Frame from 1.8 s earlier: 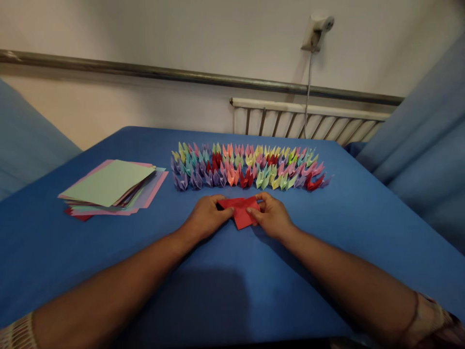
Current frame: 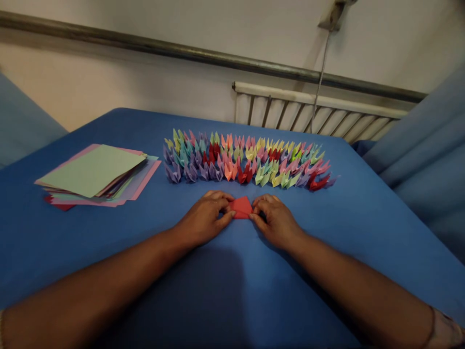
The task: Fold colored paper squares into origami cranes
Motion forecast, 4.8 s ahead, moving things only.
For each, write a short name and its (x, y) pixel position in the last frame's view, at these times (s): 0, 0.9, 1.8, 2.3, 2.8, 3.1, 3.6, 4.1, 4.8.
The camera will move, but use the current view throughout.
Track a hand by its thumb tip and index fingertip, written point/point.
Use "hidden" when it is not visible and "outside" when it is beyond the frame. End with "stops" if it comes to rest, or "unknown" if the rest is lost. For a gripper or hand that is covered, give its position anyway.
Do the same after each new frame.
red folded origami paper: (241, 208) (243, 209) (240, 210) (238, 212) (239, 212) (238, 211) (238, 213) (234, 229) (233, 236)
left hand: (234, 213)/(231, 217) (237, 214)/(236, 215) (238, 206)/(242, 204) (233, 205)/(242, 208) (233, 205)/(238, 206) (229, 207)/(239, 208) (235, 217)/(238, 211) (234, 240)/(233, 228) (236, 234)/(241, 236)
right hand: (252, 214)/(254, 217) (254, 228)/(250, 228) (249, 210)/(249, 209) (248, 213)/(246, 213) (251, 216)/(250, 216) (251, 217)/(249, 219) (254, 223)/(249, 222) (242, 233)/(239, 228) (239, 240)/(240, 234)

